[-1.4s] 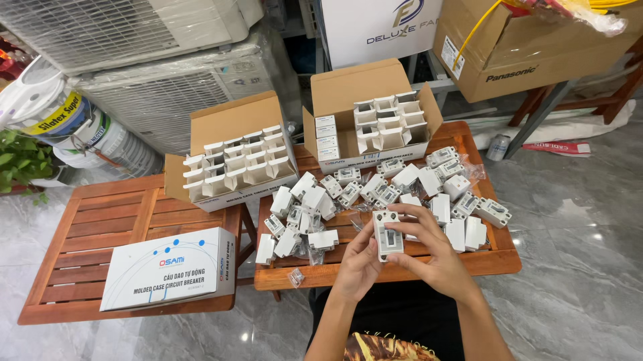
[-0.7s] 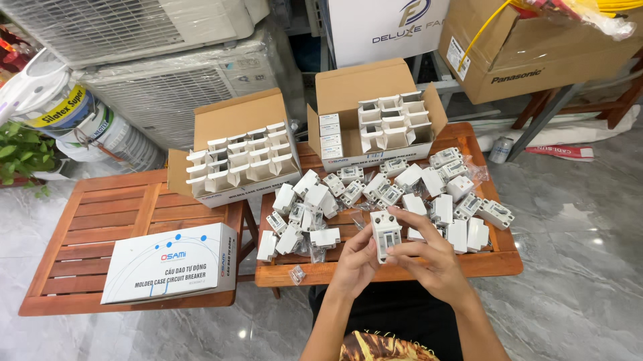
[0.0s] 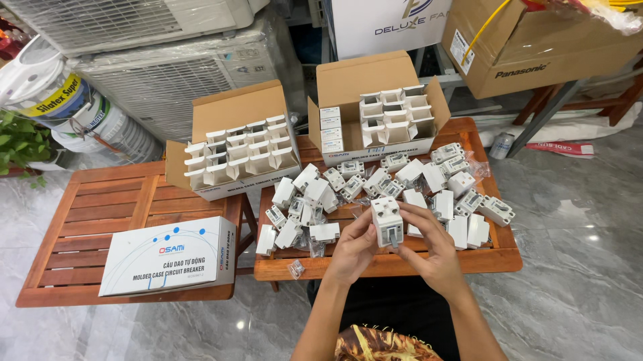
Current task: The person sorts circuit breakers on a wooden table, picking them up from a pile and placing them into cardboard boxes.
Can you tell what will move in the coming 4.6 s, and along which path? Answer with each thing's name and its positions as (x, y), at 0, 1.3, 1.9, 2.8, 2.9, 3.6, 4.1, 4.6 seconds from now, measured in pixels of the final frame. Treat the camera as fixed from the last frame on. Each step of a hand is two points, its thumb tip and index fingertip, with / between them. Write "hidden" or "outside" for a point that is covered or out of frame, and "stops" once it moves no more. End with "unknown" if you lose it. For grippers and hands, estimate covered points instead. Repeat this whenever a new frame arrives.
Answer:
white circuit breaker: (388, 222) (392, 222) (386, 219) (389, 214) (394, 215) (399, 217) (401, 219) (396, 216)
left hand: (376, 228)/(387, 203) (381, 226)/(382, 197) (378, 227)/(384, 196) (377, 223)/(374, 195) (384, 227)/(376, 198) (403, 247)/(379, 196) (401, 247)/(382, 201) (399, 245)/(384, 203)
right hand: (396, 245)/(398, 213) (413, 236)/(402, 213) (403, 240)/(399, 210) (388, 247)/(395, 211) (397, 238)/(398, 213) (414, 232)/(412, 221) (416, 234)/(414, 221) (409, 237)/(412, 218)

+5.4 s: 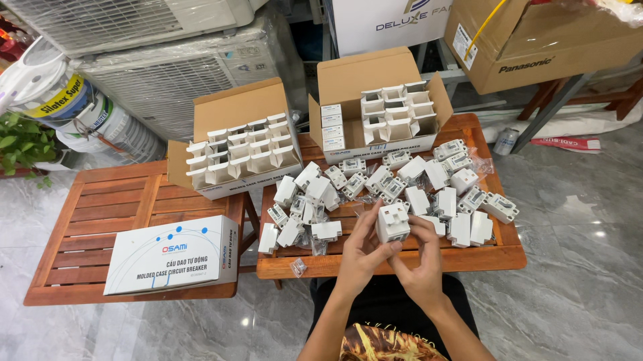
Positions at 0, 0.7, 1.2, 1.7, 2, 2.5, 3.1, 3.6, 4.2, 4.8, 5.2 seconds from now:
white circuit breaker: (393, 223) (380, 224) (377, 226) (385, 221) (382, 225) (376, 230) (383, 227) (388, 239) (400, 247) (398, 246) (395, 242)
left hand: (399, 244)/(383, 201) (365, 230)/(379, 226) (361, 226)/(379, 221) (365, 227)/(374, 211) (365, 234)/(379, 211) (360, 229)/(375, 215) (367, 230)/(391, 223) (376, 242)/(385, 215) (392, 251)/(396, 227) (389, 252)/(394, 225) (384, 241)/(387, 223)
right hand: (389, 248)/(405, 224) (383, 256)/(394, 236) (384, 259)/(392, 244) (396, 249)/(406, 226) (395, 248)/(399, 232) (386, 256)/(389, 243) (395, 252)/(399, 234) (404, 261)/(401, 234) (405, 262)/(405, 229) (398, 262)/(405, 228) (411, 254)/(416, 220)

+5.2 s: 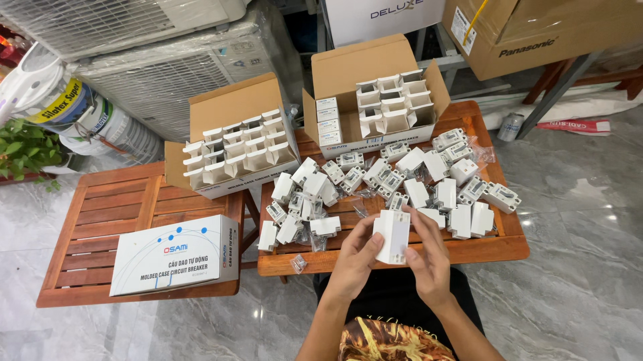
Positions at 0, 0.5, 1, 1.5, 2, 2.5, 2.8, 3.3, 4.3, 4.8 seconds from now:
white circuit breaker: (392, 237) (399, 235) (402, 233) (393, 231) (390, 228) (386, 223) (400, 225) (436, 237) (454, 243) (403, 238)
small white cardboard box: (371, 125) (371, 125) (371, 125) (371, 125) (371, 125) (371, 125) (371, 125) (371, 125) (380, 120) (385, 240)
left hand: (381, 236)/(384, 217) (368, 230)/(390, 221) (391, 242)/(386, 215) (375, 233)/(375, 205) (388, 241)/(377, 208) (390, 240)/(368, 211) (383, 223)/(386, 212) (376, 136)/(375, 128) (360, 118)/(362, 115) (383, 237)/(395, 224)
right hand: (408, 249)/(412, 214) (418, 242)/(408, 212) (422, 236)/(408, 212) (418, 240)/(398, 216) (407, 241)/(394, 217) (391, 245)/(390, 220) (394, 241)/(395, 220) (433, 242)/(440, 229) (452, 249)/(459, 230) (407, 247)/(412, 225)

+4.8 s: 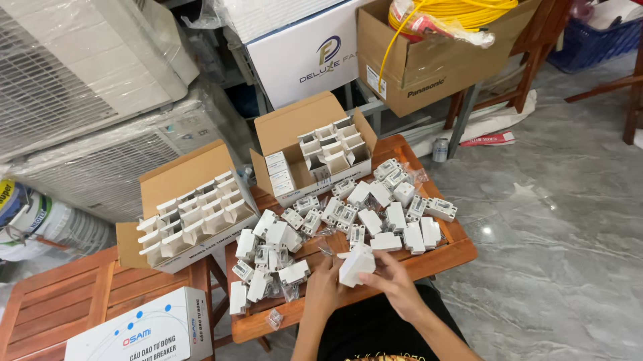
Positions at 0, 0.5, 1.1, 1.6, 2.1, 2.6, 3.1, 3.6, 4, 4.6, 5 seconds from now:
white circuit breaker: (357, 266) (347, 267) (350, 264) (349, 269) (347, 272) (349, 274) (347, 273) (347, 274) (350, 275) (340, 276) (340, 276)
left hand: (341, 271)/(349, 256) (347, 278)/(345, 261) (335, 278)/(341, 257) (339, 277)/(343, 263) (344, 283)/(342, 265) (346, 286)/(341, 265) (345, 282)/(342, 262) (344, 284)/(344, 270) (346, 286)/(343, 275) (336, 286)/(333, 274) (337, 287)/(334, 273)
right hand: (361, 274)/(362, 252) (350, 276)/(349, 256) (349, 273)/(347, 254) (354, 277)/(346, 262) (355, 278)/(349, 264) (357, 284)/(350, 268) (350, 281)/(345, 268) (351, 282)/(340, 258) (373, 233)/(364, 219) (409, 177)/(416, 178) (418, 174)/(419, 175)

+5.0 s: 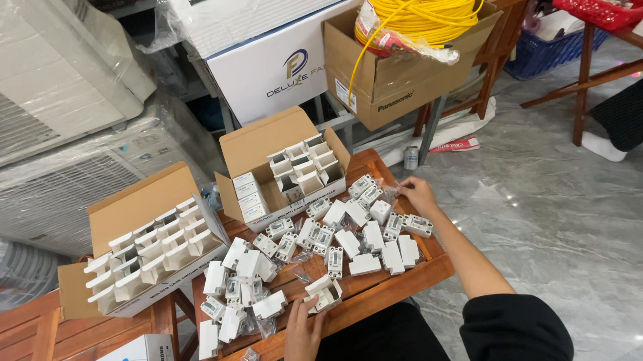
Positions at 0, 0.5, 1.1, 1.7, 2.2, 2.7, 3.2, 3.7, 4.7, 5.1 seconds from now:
small clear bag of screws: (393, 192) (389, 180) (361, 224) (353, 259) (340, 259) (323, 285) (330, 291) (319, 302) (322, 302) hidden
left hand: (323, 311)/(319, 297) (331, 309)/(322, 292) (343, 272)/(323, 246) (353, 261)/(357, 258) (337, 268)/(338, 258) (310, 294)/(308, 284) (322, 313)/(315, 295) (322, 315)/(320, 303) (325, 316)/(322, 302) (321, 317)/(316, 305)
right hand: (397, 187)/(398, 187) (391, 173)/(390, 172) (365, 218)/(363, 219) (362, 254)/(359, 253) (350, 271)/(340, 269) (335, 279)/(332, 273) (338, 294)/(338, 285) (334, 294)/(335, 294) (332, 298)/(341, 298) (345, 295)/(344, 281)

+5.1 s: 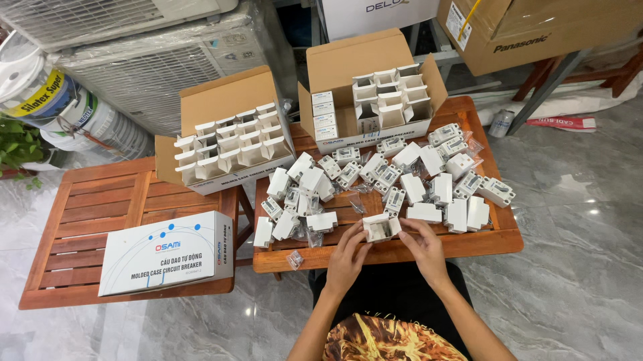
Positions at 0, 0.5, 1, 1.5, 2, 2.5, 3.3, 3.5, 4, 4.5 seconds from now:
small white cardboard box: (381, 228) (378, 231) (379, 232) (378, 233) (377, 231) (377, 231) (377, 233) (378, 233) (371, 239) (376, 234)
left hand: (369, 243)/(368, 230) (371, 241)/(373, 233) (374, 242)/(372, 231) (377, 241)/(376, 232) (374, 239)/(375, 236) (372, 238)/(375, 234) (375, 244)/(377, 240) (375, 243)/(377, 240) (370, 243)/(371, 234) (371, 243)/(377, 243)
right hand: (398, 231)/(400, 219) (385, 239)/(385, 233) (390, 231)/(386, 217) (384, 239)/(377, 227) (385, 238)/(379, 232) (387, 236)/(381, 228) (386, 242)/(381, 235) (383, 239)/(381, 235) (376, 241)/(369, 233) (385, 247)/(379, 241)

